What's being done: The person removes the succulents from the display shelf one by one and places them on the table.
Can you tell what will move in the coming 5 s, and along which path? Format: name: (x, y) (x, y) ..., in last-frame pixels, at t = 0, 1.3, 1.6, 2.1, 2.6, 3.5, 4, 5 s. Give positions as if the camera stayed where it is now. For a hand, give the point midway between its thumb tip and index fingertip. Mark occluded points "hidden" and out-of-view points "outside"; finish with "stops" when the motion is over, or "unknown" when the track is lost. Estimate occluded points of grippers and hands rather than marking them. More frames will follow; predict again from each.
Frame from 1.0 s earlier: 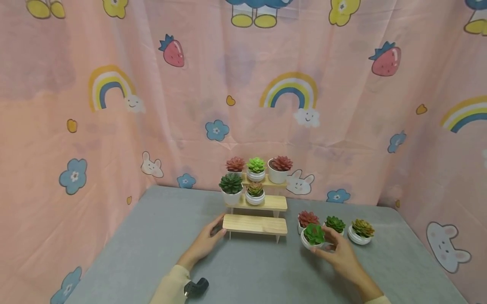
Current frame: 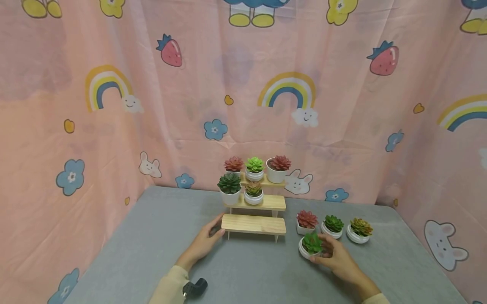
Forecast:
right hand: (318, 244) (320, 245) (322, 242) (329, 230) (312, 213) (282, 199) (270, 193) (263, 193)

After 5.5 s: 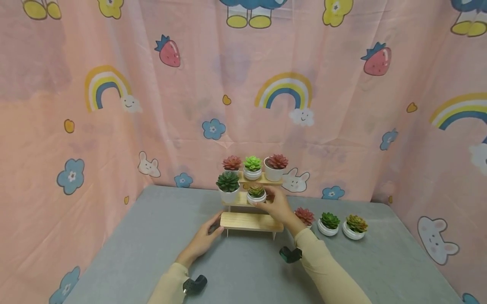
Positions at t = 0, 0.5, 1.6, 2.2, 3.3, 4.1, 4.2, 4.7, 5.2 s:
orange-green succulent in round white pot: (256, 194) (268, 197) (295, 208) (317, 217) (336, 228) (336, 240) (336, 241) (333, 244) (332, 245)
right hand: (263, 194) (274, 195) (302, 208) (324, 215) (345, 227) (345, 238) (344, 239) (341, 243) (341, 244)

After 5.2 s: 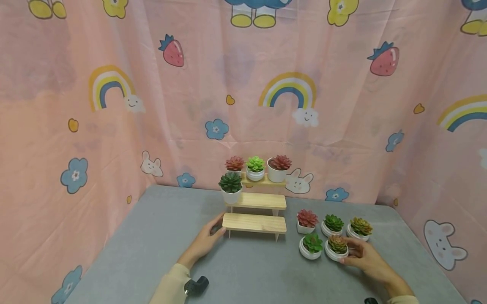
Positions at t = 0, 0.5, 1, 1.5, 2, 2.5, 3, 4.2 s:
right hand: (345, 247) (346, 247) (346, 247) (349, 241) (347, 230) (335, 229) (320, 231) (268, 205)

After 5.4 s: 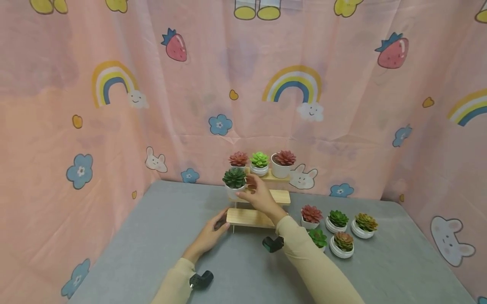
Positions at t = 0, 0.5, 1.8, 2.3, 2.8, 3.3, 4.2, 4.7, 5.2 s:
dark green succulent in large white pot: (235, 183) (235, 183) (253, 194) (270, 202) (287, 208) (311, 212) (359, 216) (375, 224) (379, 236)
right hand: (248, 183) (245, 182) (260, 194) (276, 201) (295, 207) (320, 211) (370, 215) (385, 221) (391, 232)

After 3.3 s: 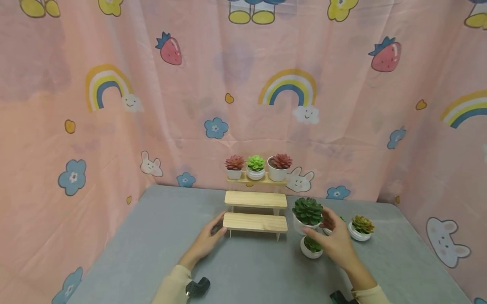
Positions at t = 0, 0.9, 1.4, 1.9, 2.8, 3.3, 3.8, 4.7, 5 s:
dark green succulent in large white pot: (307, 215) (356, 219) (371, 226) (376, 239) (374, 248) (373, 248) (375, 250) (381, 249) (381, 249)
right hand: (317, 214) (366, 218) (382, 223) (387, 234) (384, 243) (383, 244) (383, 245) (397, 218) (374, 203)

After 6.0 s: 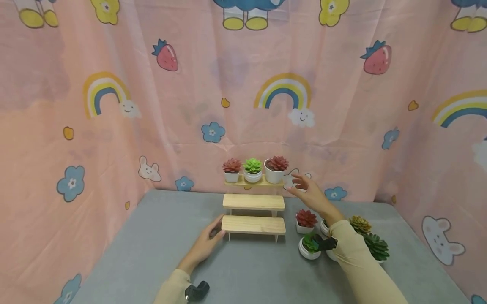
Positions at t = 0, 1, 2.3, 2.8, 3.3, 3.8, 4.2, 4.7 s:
red succulent in large round white pot: (276, 170) (277, 169) (301, 185) (313, 222) (320, 257) (321, 271) stops
right hand: (296, 180) (283, 165) (306, 183) (320, 215) (327, 249) (328, 262) (327, 265) (328, 265)

